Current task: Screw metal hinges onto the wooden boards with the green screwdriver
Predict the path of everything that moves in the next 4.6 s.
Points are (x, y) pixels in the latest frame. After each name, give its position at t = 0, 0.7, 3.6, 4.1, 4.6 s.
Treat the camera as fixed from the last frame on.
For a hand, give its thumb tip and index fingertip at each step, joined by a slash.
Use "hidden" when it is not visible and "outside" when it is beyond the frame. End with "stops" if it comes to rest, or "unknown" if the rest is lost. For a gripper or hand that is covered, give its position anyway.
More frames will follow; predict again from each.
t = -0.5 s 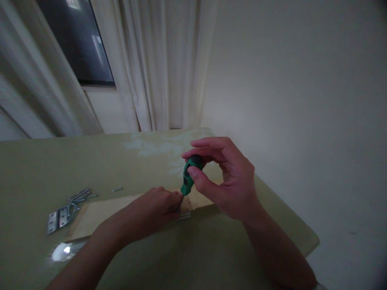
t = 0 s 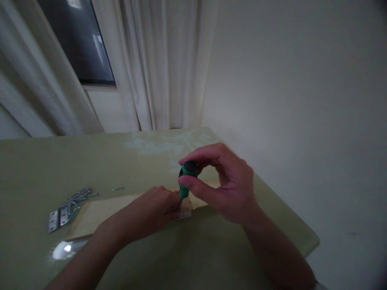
green screwdriver: (186, 182) (185, 181) (179, 179) (180, 174) (185, 169)
right hand: (178, 182)/(185, 162) (181, 175)/(184, 164) (178, 181)/(177, 160) (179, 172)/(179, 151) (182, 166)/(188, 146)

